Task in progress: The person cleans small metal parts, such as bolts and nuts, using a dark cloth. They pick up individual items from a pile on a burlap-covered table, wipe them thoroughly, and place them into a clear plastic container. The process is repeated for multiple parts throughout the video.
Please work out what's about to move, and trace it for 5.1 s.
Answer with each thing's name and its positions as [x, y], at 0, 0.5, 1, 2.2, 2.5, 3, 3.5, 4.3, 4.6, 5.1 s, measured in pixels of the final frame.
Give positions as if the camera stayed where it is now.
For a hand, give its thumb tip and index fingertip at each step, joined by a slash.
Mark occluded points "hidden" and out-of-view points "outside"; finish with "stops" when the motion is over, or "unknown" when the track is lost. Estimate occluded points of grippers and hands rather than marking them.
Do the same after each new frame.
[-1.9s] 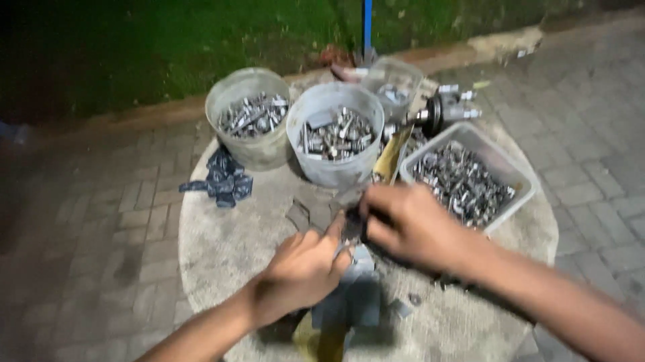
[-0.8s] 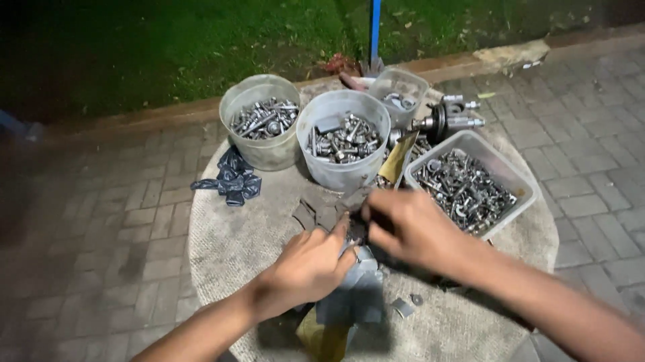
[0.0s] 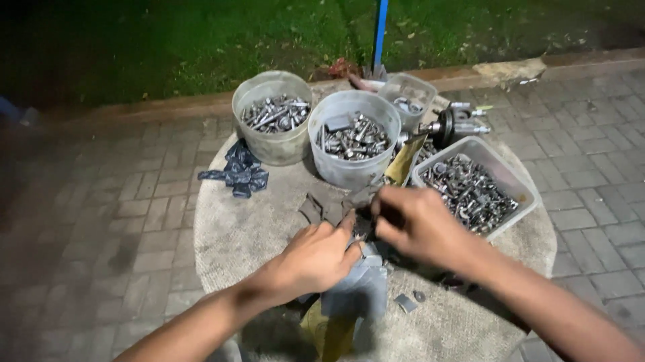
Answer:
small metal bolt: hidden hidden hidden [392, 190] [388, 200] [381, 206] [389, 190] [390, 218] [425, 208] [423, 209]
dark grey-brown cloth: [329, 206] [329, 206] [329, 206] [329, 206] [347, 209] [356, 202] [377, 190] [370, 234] [357, 246] [346, 218]
dark-bristled brush with grey handle: [358, 233] [358, 233] [361, 232] [360, 251] [347, 256] stops
left hand: [361, 246]/[353, 223] [359, 245]/[353, 227] [360, 243]/[352, 233] [338, 249]/[348, 244] [330, 235]/[335, 222] [339, 204]/[338, 200] [378, 200]/[380, 186] [371, 211]/[376, 201] [346, 211]/[348, 209] [318, 193]/[324, 194]
right hand: [376, 232]/[379, 224] [371, 211]/[382, 223] [374, 211]/[383, 221] [399, 196]/[406, 197] [391, 208]/[394, 197] [385, 206]/[383, 202] [393, 188]/[395, 179] [399, 218]/[412, 211] [436, 208]/[443, 181] [432, 208]/[432, 179]

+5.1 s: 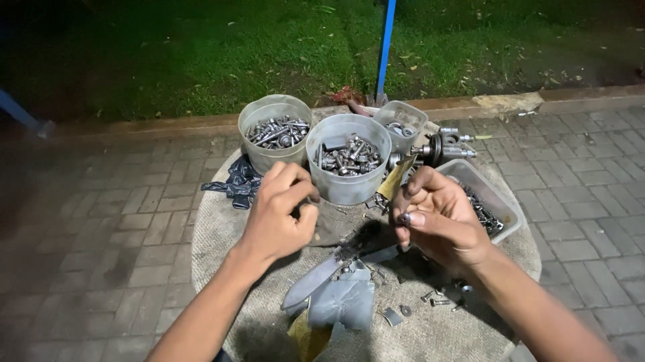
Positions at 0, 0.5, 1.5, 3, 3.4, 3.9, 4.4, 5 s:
small metal bolt: [403, 218] [366, 243] [372, 221] [354, 223] [355, 219] [379, 208] [370, 208] [366, 208]
dark grey-brown cloth: [331, 223] [294, 203] stops
dark-bristled brush with grey handle: [340, 257] [344, 251] [342, 244] [327, 225] [327, 225] [327, 225] hidden hidden
small piece of sandpaper: hidden hidden hidden hidden hidden [388, 204] [382, 213] [376, 213]
left hand: [308, 202]/[314, 203] [352, 268]/[351, 231] [348, 269]/[350, 222] [354, 221]/[353, 218] [355, 216]/[358, 215] [379, 216]/[382, 202] [363, 206]/[372, 201] [361, 210]/[362, 198]
right hand: [411, 217]/[411, 191] [370, 250]/[370, 240] [373, 232]/[382, 226] [382, 282]/[385, 269] [386, 264]/[378, 258] [388, 211]/[392, 205] [382, 221]/[388, 212] [379, 220]/[383, 219]

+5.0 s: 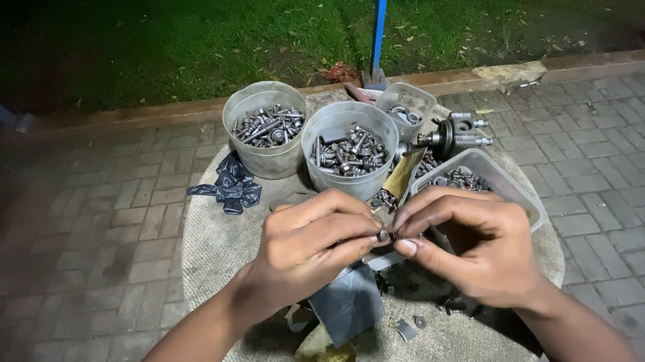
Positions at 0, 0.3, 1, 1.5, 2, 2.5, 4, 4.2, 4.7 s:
left hand: [377, 239]/[377, 223] [378, 241]/[379, 226] [374, 228]/[387, 216] [381, 236]/[393, 223] [377, 235]/[390, 221] [375, 235]/[393, 222] [382, 235]/[392, 227] stops
right hand: [397, 244]/[402, 241] [403, 243]/[408, 236] [404, 236]/[418, 231] [407, 239]/[425, 235] [407, 241]/[422, 239] [408, 241]/[427, 241] [408, 237]/[437, 247] [409, 239]/[433, 246] [409, 245]/[445, 254]

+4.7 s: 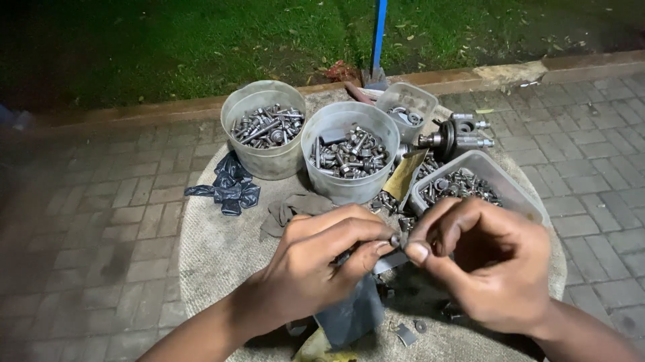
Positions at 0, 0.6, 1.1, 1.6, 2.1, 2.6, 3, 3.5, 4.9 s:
small metal bolt: [395, 241] [400, 238] [400, 237] [401, 243] [400, 250] [398, 252] [397, 258] [396, 261] [397, 246]
small piece of sandpaper: [404, 240] [406, 242] [405, 243] [408, 242] [406, 250] [406, 250] [404, 255] [404, 258] [405, 250]
left hand: [382, 244]/[391, 230] [386, 242]/[399, 229] [388, 244]/[399, 233] [384, 245]/[394, 234] [390, 254]/[401, 244] [393, 255]/[394, 249] [395, 265]/[390, 256] [393, 262]/[386, 260] [389, 249]/[404, 243]
right hand: [410, 249]/[447, 258] [409, 251]/[446, 261] [408, 252]/[444, 263] [412, 251]/[452, 261] [413, 262]/[452, 268] [413, 259]/[455, 264] [417, 267]/[447, 273] [416, 271]/[448, 274] [409, 261]/[449, 265]

